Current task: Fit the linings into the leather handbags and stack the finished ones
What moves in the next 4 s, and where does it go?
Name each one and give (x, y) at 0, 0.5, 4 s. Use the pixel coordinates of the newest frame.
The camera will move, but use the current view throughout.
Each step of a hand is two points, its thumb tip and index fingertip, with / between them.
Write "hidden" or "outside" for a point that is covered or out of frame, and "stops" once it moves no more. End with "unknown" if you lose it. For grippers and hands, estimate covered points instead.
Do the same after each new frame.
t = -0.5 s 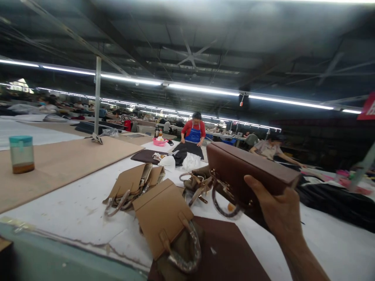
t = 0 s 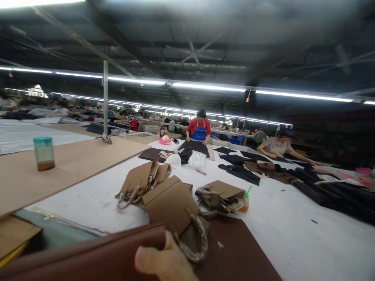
dark brown leather handbag: (100, 259) outside hidden
right hand: (139, 266)/(139, 238) (123, 266)/outside outside

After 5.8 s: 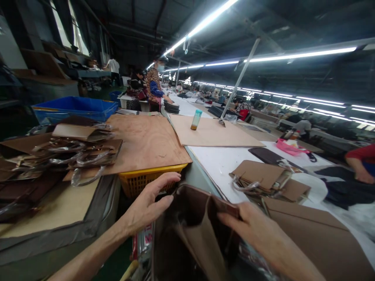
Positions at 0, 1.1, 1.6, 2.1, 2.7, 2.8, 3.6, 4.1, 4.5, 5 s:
dark brown leather handbag: (193, 238) (202, 256) (225, 269) (206, 278) outside outside outside outside outside outside
left hand: (171, 198)/(180, 181) (222, 271)/(211, 263) (210, 264)/(209, 269) (209, 242)/(201, 243) (217, 251)/(205, 255) (217, 250)/(206, 252) (218, 254)/(211, 257) (219, 259)/(209, 259) (214, 250)/(207, 252) (210, 244)/(206, 247)

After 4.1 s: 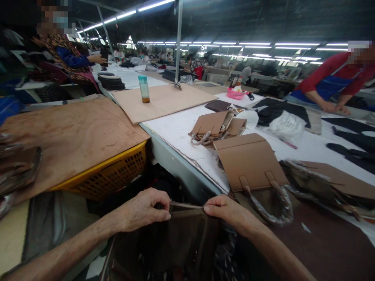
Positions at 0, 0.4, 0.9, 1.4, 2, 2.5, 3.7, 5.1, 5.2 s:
dark brown leather handbag: (167, 247) (165, 246) (164, 244) (167, 247) (166, 248) (166, 246) (155, 246) (159, 240) (159, 240)
left hand: (170, 216)/(163, 221) (167, 211)/(162, 216) (165, 207)/(160, 212) (164, 208)/(161, 214) (166, 208)/(163, 214) (165, 207)/(163, 214) (152, 225)/(160, 195) (152, 206)/(145, 209) (153, 205)/(145, 208)
right hand: (204, 210)/(209, 220) (203, 209)/(205, 220) (203, 207)/(202, 216) (202, 213)/(205, 224) (195, 210)/(202, 224) (189, 207)/(191, 216) (175, 202)/(177, 210) (174, 197)/(175, 205) (175, 197)/(176, 205)

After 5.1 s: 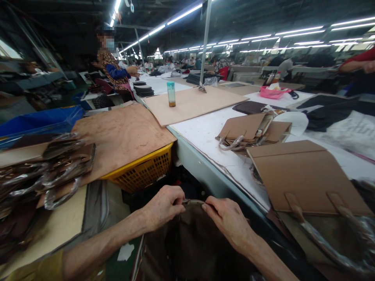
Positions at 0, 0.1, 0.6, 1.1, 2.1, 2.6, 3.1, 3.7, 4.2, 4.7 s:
left hand: (182, 208)/(176, 210) (183, 208)/(177, 209) (178, 204)/(176, 205) (179, 205)/(178, 206) (183, 207)/(188, 200) (182, 210)/(186, 201) (172, 210)/(175, 205) (170, 205)/(174, 209) (169, 206)/(177, 206) (169, 204)/(179, 201)
right hand: (205, 204)/(206, 212) (206, 204)/(206, 212) (202, 207)/(204, 209) (197, 205)/(197, 210) (191, 205)/(194, 214) (189, 206)/(186, 210) (189, 204)/(189, 212) (183, 208)/(184, 210) (180, 207)/(180, 211) (178, 202)/(176, 207)

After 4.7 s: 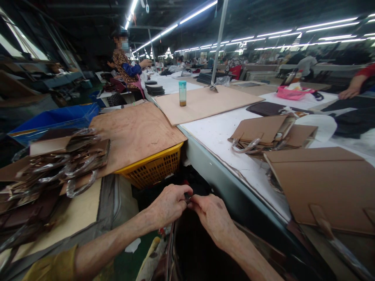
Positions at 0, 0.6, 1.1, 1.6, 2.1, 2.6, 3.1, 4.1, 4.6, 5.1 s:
dark brown leather handbag: (205, 250) (205, 246) (207, 212) (201, 241) (201, 253) (201, 262) (199, 263) (190, 267) (187, 269) (185, 271)
left hand: (183, 204)/(192, 202) (182, 274)/(180, 201) (178, 187)/(183, 181) (178, 218)/(184, 209) (187, 215)/(190, 213) (190, 219)/(190, 221) (190, 217)/(191, 221) (184, 243)/(194, 227) (182, 227)/(185, 224) (181, 231)/(184, 230)
right hand: (191, 203)/(189, 208) (194, 196)/(191, 205) (216, 177)/(226, 181) (219, 223)/(232, 227) (220, 224)/(235, 233) (218, 228)/(237, 238) (216, 227)/(236, 237) (196, 223)/(203, 240) (195, 224)/(203, 241) (186, 225)/(200, 239)

